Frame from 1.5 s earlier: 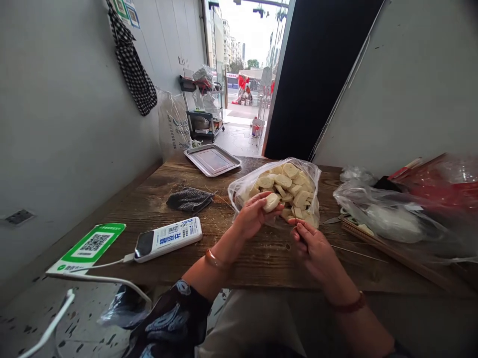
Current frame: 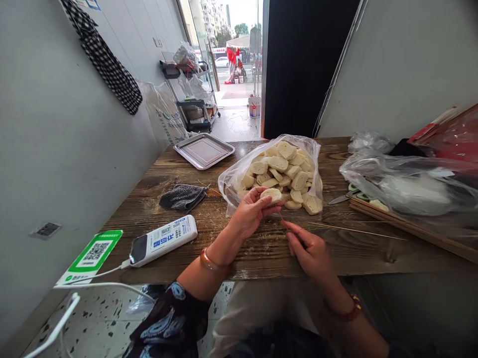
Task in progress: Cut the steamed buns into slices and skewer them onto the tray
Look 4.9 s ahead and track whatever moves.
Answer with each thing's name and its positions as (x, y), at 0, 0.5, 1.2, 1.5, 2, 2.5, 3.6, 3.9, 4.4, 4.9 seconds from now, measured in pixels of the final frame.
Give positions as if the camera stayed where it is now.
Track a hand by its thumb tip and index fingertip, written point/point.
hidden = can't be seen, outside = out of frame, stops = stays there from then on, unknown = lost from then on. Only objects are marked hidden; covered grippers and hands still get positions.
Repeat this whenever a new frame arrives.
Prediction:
steamed bun slice: (271, 195) (272, 195) (279, 200) (283, 202) (279, 206) (283, 211) (287, 210) (284, 209) (281, 208) (285, 211)
left hand: (275, 197)/(269, 192) (275, 197)/(270, 192) (283, 203)/(277, 195) (287, 206)/(281, 195) (284, 205)/(289, 205) (288, 208)/(297, 214) (290, 211)/(292, 199) (284, 205)/(289, 202) (282, 203)/(286, 201) (286, 207)/(291, 205)

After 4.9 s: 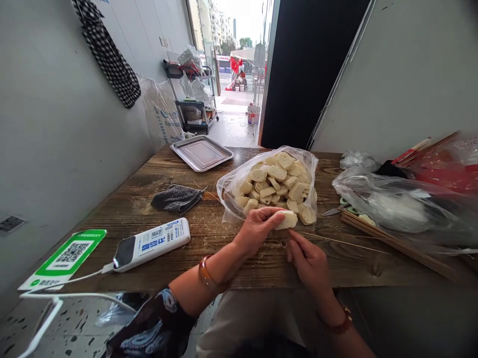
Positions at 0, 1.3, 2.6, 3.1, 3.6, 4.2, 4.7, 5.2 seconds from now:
steamed bun slice: (285, 220) (299, 219) (279, 229) (279, 227) (281, 227) (285, 226) (285, 230) (289, 234)
steamed bun slice: hidden hidden (267, 197) (268, 197) (272, 201) (280, 208) (277, 212) (280, 217)
bamboo skewer: (291, 238) (302, 239) (285, 246) (285, 245) (286, 246) (289, 242) (287, 243) (293, 247)
left hand: (287, 216)/(290, 215) (263, 209)/(264, 209) (268, 200)/(264, 194) (270, 201)/(265, 195) (276, 207)/(269, 198) (280, 208)/(278, 199) (284, 213)/(287, 213) (284, 218)/(288, 221)
right hand: (289, 241)/(283, 232) (301, 232)/(296, 230) (285, 243)/(279, 241) (285, 242)/(279, 241) (286, 241)/(281, 241) (289, 240)/(284, 240) (288, 242)/(285, 244) (289, 246)/(289, 252)

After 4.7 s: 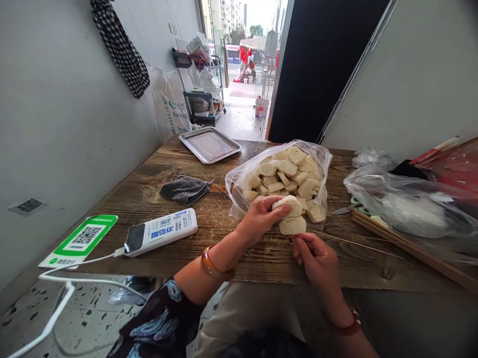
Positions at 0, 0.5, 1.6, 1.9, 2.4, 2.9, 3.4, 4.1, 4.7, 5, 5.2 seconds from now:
steamed bun slice: (293, 226) (298, 230) (291, 224) (302, 220) (311, 217) (298, 222) (287, 227) (282, 227) stops
steamed bun slice: (288, 207) (290, 212) (287, 208) (300, 205) (311, 202) (295, 206) (281, 211) (274, 213) stops
bamboo skewer: (295, 240) (301, 243) (295, 238) (304, 233) (313, 231) (300, 235) (290, 238) stops
left hand: (296, 209)/(297, 209) (296, 214)/(298, 217) (295, 208)/(295, 213) (286, 199)/(286, 190) (264, 207)/(261, 202) (266, 187)/(261, 180) (267, 188)/(263, 181) (270, 187)/(273, 182) (267, 183)/(270, 180) stops
right hand: (296, 238)/(292, 240) (297, 242)/(297, 249) (294, 238)/(288, 236) (302, 235)/(298, 233) (310, 231)/(304, 227) (299, 237)/(292, 234) (290, 240)/(284, 238) stops

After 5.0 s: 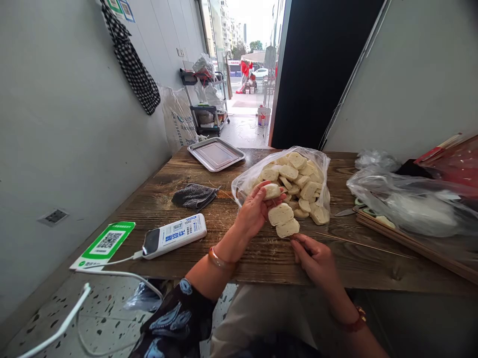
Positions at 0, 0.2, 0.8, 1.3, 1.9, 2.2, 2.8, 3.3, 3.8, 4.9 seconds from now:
steamed bun slice: (281, 214) (281, 214) (282, 214) (282, 213) (285, 214) (284, 215) (285, 214) (285, 214) (288, 215) (292, 217)
steamed bun slice: (271, 191) (271, 191) (273, 191) (272, 191) (277, 195) (276, 196) (277, 195) (277, 196) (280, 200) (286, 203)
left hand: (269, 187)/(271, 183) (268, 186)/(270, 183) (272, 189)/(272, 184) (270, 187)/(272, 186) (278, 193)/(279, 188) (273, 195)/(277, 186) (279, 197)/(278, 184) (281, 195)/(280, 190) (287, 201)/(283, 197) (281, 195)/(286, 195)
right hand: (293, 241)/(286, 239) (293, 241)/(286, 239) (293, 240)/(287, 240) (293, 240)/(288, 240) (294, 239)/(288, 240) (294, 240)/(289, 240) (295, 241)/(289, 240) (296, 240)/(290, 241) (296, 239)/(293, 246) (295, 236)/(297, 246)

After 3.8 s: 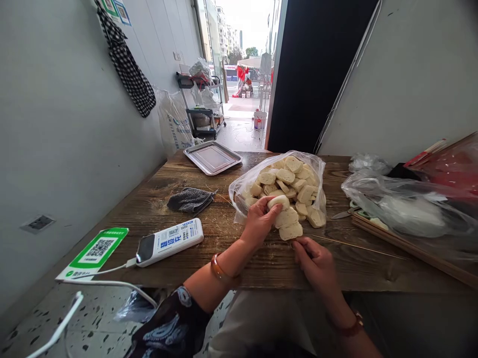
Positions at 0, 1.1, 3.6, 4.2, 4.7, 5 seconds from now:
steamed bun slice: (291, 232) (294, 233) (294, 229) (218, 169) (225, 181) (230, 179)
steamed bun slice: (286, 219) (291, 220) (290, 215) (216, 161) (227, 175) (231, 173)
steamed bun slice: (279, 204) (285, 206) (284, 203) (213, 154) (229, 171) (233, 168)
bamboo skewer: (294, 242) (297, 244) (297, 238) (221, 177) (223, 188) (227, 188)
rectangular metal tray: (211, 157) (211, 157) (205, 178) stops
left hand: (285, 204)/(281, 200) (279, 199)/(283, 199) (239, 170)/(238, 169) (186, 174)/(190, 172) (201, 176)/(203, 174) (221, 178)/(222, 175)
right hand: (294, 243)/(291, 250) (293, 239)/(295, 250) (297, 239)/(291, 241) (215, 175)/(215, 180) (213, 192)/(215, 188) (240, 225)/(238, 218)

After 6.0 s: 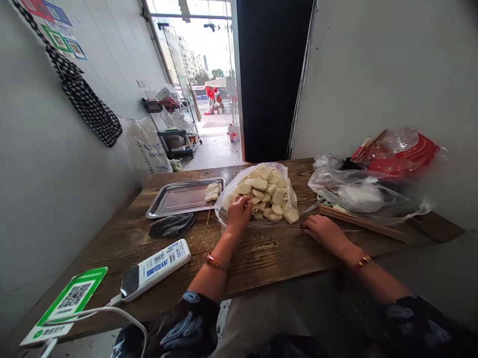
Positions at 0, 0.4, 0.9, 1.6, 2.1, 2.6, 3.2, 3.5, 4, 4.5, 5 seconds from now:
steamed bun slice: hidden hidden hidden hidden (243, 199) (241, 201) (236, 203) (241, 204) (249, 205) (247, 206) (255, 208)
bamboo skewer: (316, 229) (316, 229) (316, 229) (316, 229) (319, 228) (315, 212) (255, 223) (257, 222) (259, 223) (259, 222) (263, 221)
left hand: (250, 203)/(252, 200) (251, 206)/(251, 203) (242, 198)/(244, 193) (242, 194)/(241, 193) (246, 199)/(244, 197) (245, 200)/(245, 197) (240, 200)/(241, 198) (243, 201)/(243, 202) (248, 201)/(246, 203) (250, 203)/(248, 203) (259, 209)/(257, 205)
right hand: (306, 227)/(307, 231) (307, 223)/(309, 228) (312, 225)/(313, 231) (311, 223)/(312, 228) (312, 226)/(313, 229) (313, 214)/(310, 216) (258, 225)/(250, 221) (261, 226)/(252, 220) (260, 225)/(251, 218) (261, 224)/(252, 216) (262, 221)/(256, 221)

